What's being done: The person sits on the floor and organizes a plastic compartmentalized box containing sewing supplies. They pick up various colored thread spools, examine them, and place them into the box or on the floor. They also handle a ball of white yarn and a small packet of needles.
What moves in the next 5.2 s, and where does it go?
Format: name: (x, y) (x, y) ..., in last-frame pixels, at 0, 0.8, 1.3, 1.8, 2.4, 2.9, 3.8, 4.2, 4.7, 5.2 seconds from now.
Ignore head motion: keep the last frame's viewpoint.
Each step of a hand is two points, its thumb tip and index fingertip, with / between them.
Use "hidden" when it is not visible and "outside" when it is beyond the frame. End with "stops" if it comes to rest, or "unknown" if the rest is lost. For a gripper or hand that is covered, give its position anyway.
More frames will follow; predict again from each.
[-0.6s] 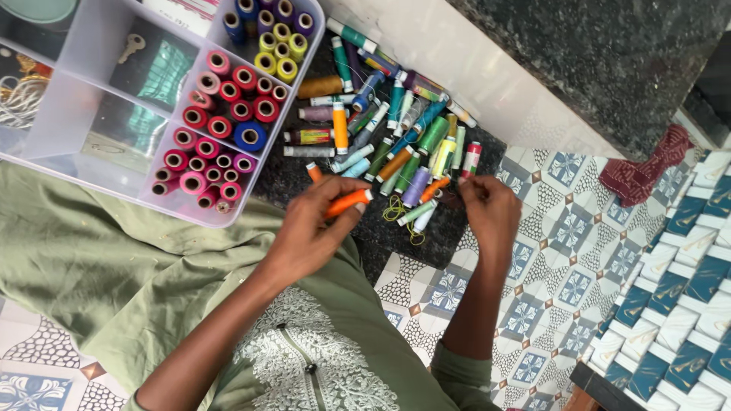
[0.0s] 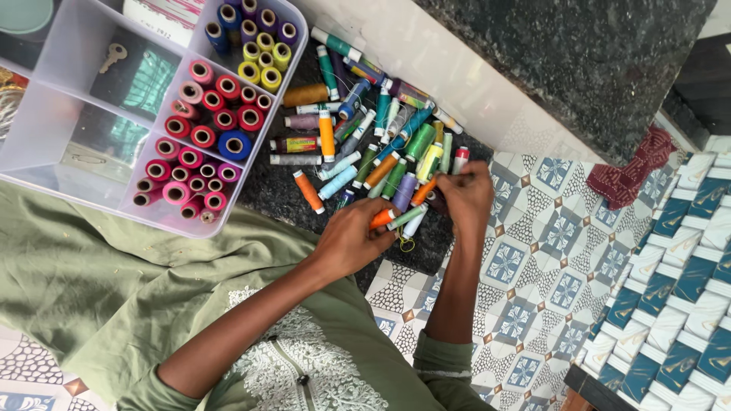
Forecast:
dark orange thread spool: (384, 217) (408, 167) (248, 107) (15, 90) (141, 112) (192, 137) (172, 151) (183, 171) (302, 256) (261, 240)
light orange thread spool: (424, 192) (430, 153) (302, 97) (118, 54) (167, 94) (229, 136) (240, 165) (230, 209) (263, 199) (274, 193)
left hand: (392, 237)/(392, 212) (420, 171)/(429, 140) (320, 114)/(305, 81) (113, 74)/(83, 41) (125, 92)/(152, 64) (215, 129)/(230, 107) (235, 162)/(228, 136) (230, 163)/(241, 158) (282, 255)/(282, 215) (280, 220)/(279, 192)
right hand: (441, 176)/(460, 169) (441, 162)/(472, 145) (394, 149)/(404, 120) (398, 143)/(393, 131) (374, 149)/(380, 123) (244, 160)/(240, 134) (305, 133)/(305, 137) (303, 144)/(302, 149) (338, 150)/(334, 154) (435, 190)/(427, 180)

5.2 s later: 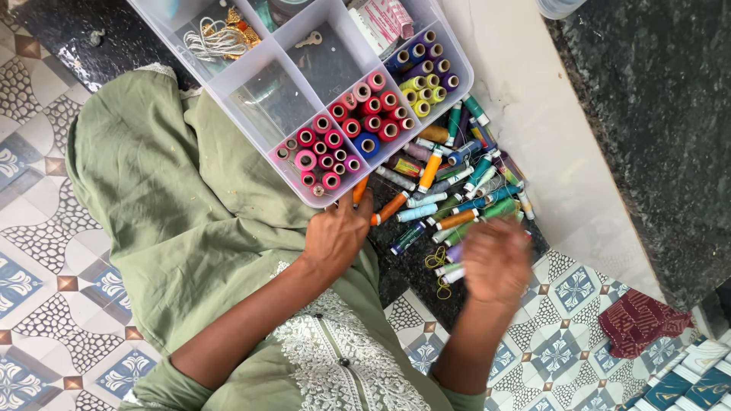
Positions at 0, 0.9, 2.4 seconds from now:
dark orange thread spool: (360, 223) (325, 132) (359, 221)
light orange thread spool: (360, 191) (353, 64) (403, 225)
left hand: (354, 215)/(364, 192) (336, 112)/(330, 80) (354, 218)/(388, 191)
right hand: (515, 243)/(513, 232) (543, 279)/(548, 268) (426, 190)/(421, 192)

